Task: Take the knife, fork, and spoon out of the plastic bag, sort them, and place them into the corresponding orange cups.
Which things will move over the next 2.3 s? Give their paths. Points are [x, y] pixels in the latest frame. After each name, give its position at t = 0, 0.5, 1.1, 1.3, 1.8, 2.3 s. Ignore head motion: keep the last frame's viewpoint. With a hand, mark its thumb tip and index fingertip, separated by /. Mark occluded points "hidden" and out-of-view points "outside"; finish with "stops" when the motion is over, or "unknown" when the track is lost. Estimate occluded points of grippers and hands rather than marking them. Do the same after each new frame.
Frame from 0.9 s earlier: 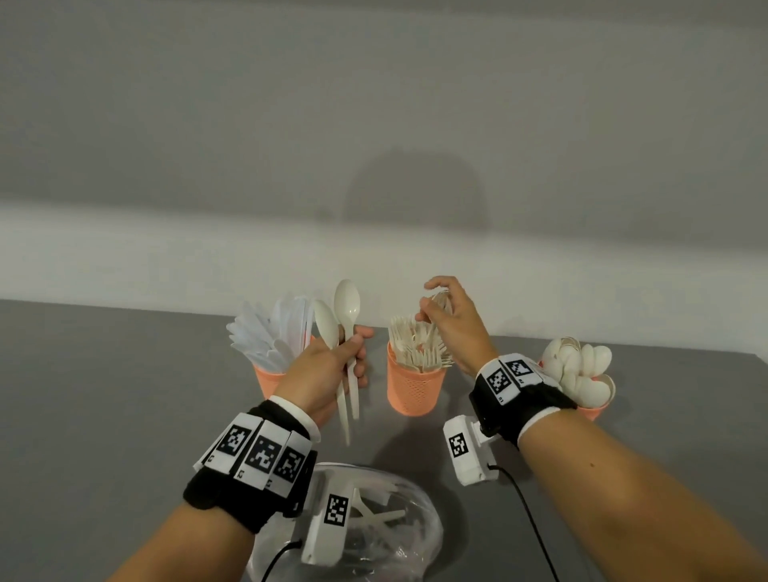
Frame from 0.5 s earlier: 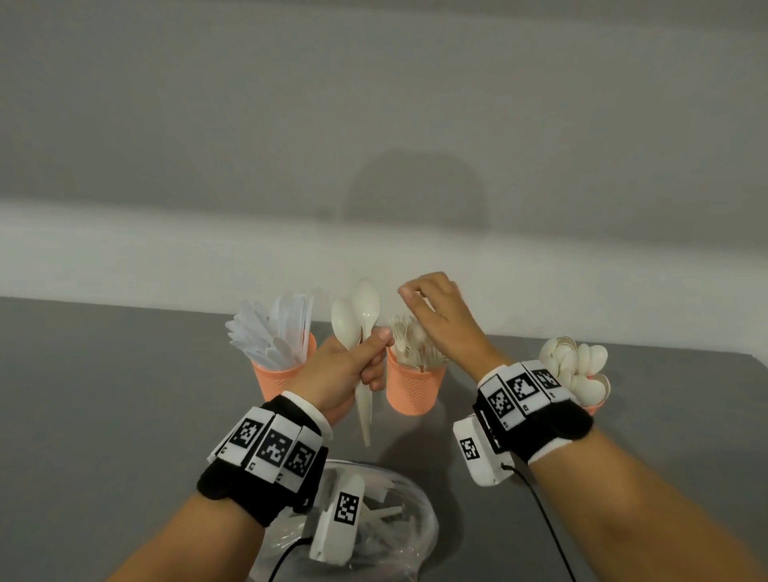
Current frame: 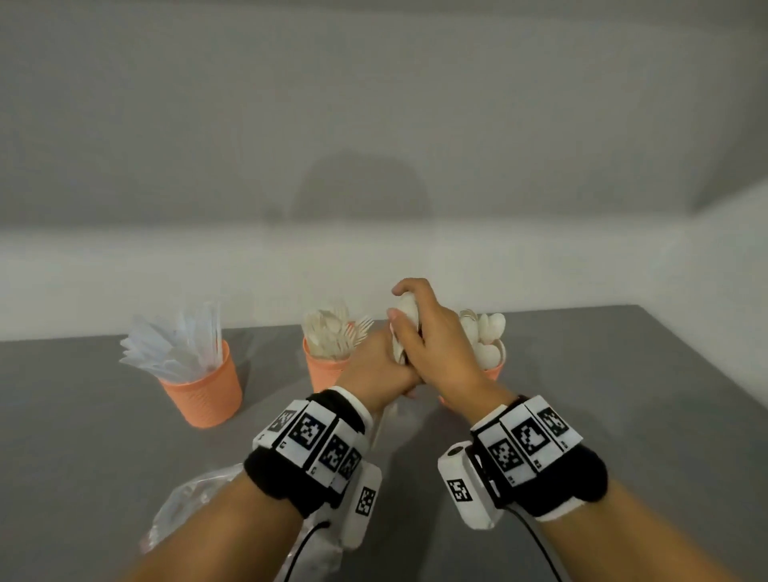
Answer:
pair of white plastic spoons: [403, 330] [550, 292] hidden hidden hidden hidden
clear plastic zip bag: [216, 516] [216, 516] [216, 516] [216, 516] [247, 532] [209, 538]
white plastic cutlery bunch: [258, 510] [258, 510] [258, 510] [258, 510] [258, 510] [224, 535]
left hand: [425, 367]/[426, 349] [504, 390]/[436, 316] [508, 382]/[451, 331] [436, 385]/[420, 382] [232, 550]/[225, 480] [180, 552]/[198, 466]
right hand: [390, 307]/[389, 289] [562, 250]/[558, 244] [479, 310]/[465, 293] [442, 316]/[429, 301] [288, 505]/[298, 492] [285, 512]/[289, 510]

